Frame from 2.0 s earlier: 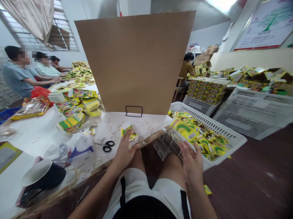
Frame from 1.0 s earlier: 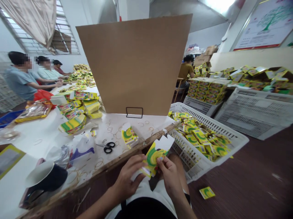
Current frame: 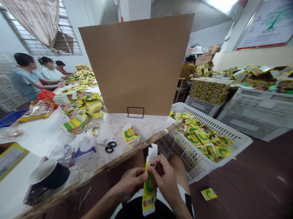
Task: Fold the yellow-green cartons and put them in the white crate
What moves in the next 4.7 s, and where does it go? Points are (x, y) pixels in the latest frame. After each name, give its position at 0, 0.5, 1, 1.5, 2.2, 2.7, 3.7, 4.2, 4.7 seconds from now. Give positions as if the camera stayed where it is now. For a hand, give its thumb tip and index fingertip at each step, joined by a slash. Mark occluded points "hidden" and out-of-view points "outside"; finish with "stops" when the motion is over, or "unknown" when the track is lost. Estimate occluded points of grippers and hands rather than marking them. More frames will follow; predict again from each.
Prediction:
folded yellow-green carton: (209, 194) (209, 194) (209, 194) (209, 194) (209, 194) (209, 194) (209, 194) (209, 194) (201, 183)
yellow-green carton: (150, 182) (148, 168) (150, 182) (149, 174) (158, 167) (184, 154) hidden hidden hidden
left hand: (149, 175)/(156, 178) (148, 164)/(149, 161) (149, 179)/(146, 161) (149, 173)/(148, 156) (159, 167)/(158, 152) (179, 148)/(175, 138) (225, 162)/(232, 154) unknown
right hand: (150, 166)/(152, 167) (151, 162)/(149, 161) (155, 163)/(153, 168) (159, 162)/(154, 156) (158, 161)/(159, 153) unknown

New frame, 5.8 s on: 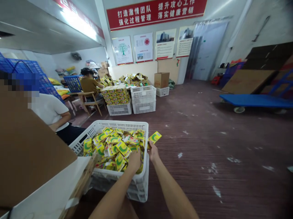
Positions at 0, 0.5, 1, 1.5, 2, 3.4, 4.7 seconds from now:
folded yellow-green carton: (155, 137) (160, 120) hidden hidden hidden hidden hidden
left hand: (143, 155)/(142, 150) (138, 154)/(139, 153) outside unknown
right hand: (149, 140)/(150, 138) (154, 131)/(155, 129) (123, 146)/(124, 142) outside outside unknown

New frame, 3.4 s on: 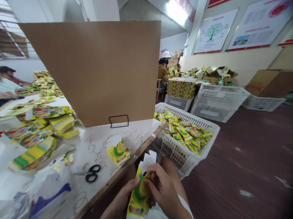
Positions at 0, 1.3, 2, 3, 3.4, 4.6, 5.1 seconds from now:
yellow-green carton: (141, 189) (150, 194) (149, 187) (154, 164) hidden hidden hidden
yellow-green carton: (119, 151) (119, 151) (119, 151) (119, 151) (119, 150) (130, 174) (132, 182)
left hand: (140, 176)/(150, 186) (148, 193)/(146, 178) (146, 182)/(146, 165) (140, 168)/(139, 155) (127, 163)/(126, 151) (129, 173)/(133, 170) (133, 178)/(140, 172)
right hand: (149, 180)/(146, 174) (154, 177)/(152, 181) (150, 175)/(149, 167) (163, 154)/(161, 148) (135, 151)/(135, 147) (140, 173)/(137, 165) (140, 171)/(140, 172)

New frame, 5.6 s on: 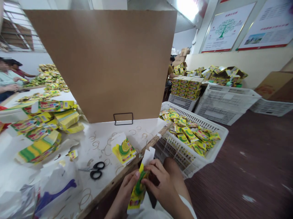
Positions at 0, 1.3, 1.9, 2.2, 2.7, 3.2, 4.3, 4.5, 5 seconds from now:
yellow-green carton: (140, 184) (148, 189) (147, 185) (152, 172) hidden hidden hidden hidden hidden
yellow-green carton: (123, 150) (123, 150) (123, 150) (123, 150) (123, 150) (125, 149) (135, 179) (137, 188) (144, 177)
left hand: (139, 172)/(144, 170) (147, 183)/(146, 163) (146, 179)/(145, 163) (144, 171)/(143, 157) (132, 169)/(133, 154) (125, 164)/(124, 157) (133, 178)/(137, 180) (135, 179)/(142, 181) (142, 171)/(144, 164)
right hand: (144, 178)/(143, 173) (155, 167)/(151, 161) (149, 173)/(146, 163) (164, 159)/(163, 152) (132, 151)/(131, 149) (135, 149)/(133, 151) (143, 176)/(142, 177) (144, 179)/(144, 181) (148, 171)/(147, 176)

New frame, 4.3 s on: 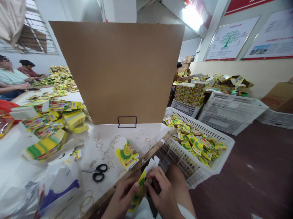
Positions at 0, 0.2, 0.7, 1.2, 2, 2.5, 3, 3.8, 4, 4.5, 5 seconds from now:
yellow-green carton: (141, 184) (143, 193) (150, 183) (156, 191) (157, 191) (155, 189) (190, 130) hidden hidden hidden hidden
yellow-green carton: (126, 154) (126, 154) (126, 154) (126, 154) (126, 154) (126, 154) (126, 154) (127, 151) (131, 158) (137, 170) (140, 184)
left hand: (138, 183)/(141, 185) (140, 184)/(146, 187) (147, 176)/(148, 170) (152, 197)/(151, 180) (155, 188)/(154, 170) (153, 186)/(151, 168) (138, 168)/(135, 153) (132, 165)/(130, 155) (129, 164)/(128, 158) (135, 172)/(138, 169) (139, 173)/(147, 175)
right hand: (147, 182)/(147, 182) (149, 185)/(149, 187) (153, 177)/(151, 182) (160, 185)/(156, 184) (160, 181)/(156, 172) (158, 181)/(155, 171) (175, 148)/(177, 143) (137, 153)/(135, 152) (141, 158)/(140, 155) (148, 176)/(143, 157) (145, 173)/(145, 175)

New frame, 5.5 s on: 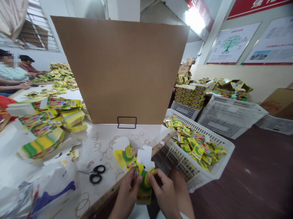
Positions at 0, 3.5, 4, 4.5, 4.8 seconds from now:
yellow-green carton: (125, 155) (137, 157) (140, 158) (140, 174) (142, 179)
right hand: (149, 175)/(149, 179) (146, 162)/(147, 160) (150, 164)/(149, 162) (149, 177)/(147, 161) (150, 178)/(150, 170)

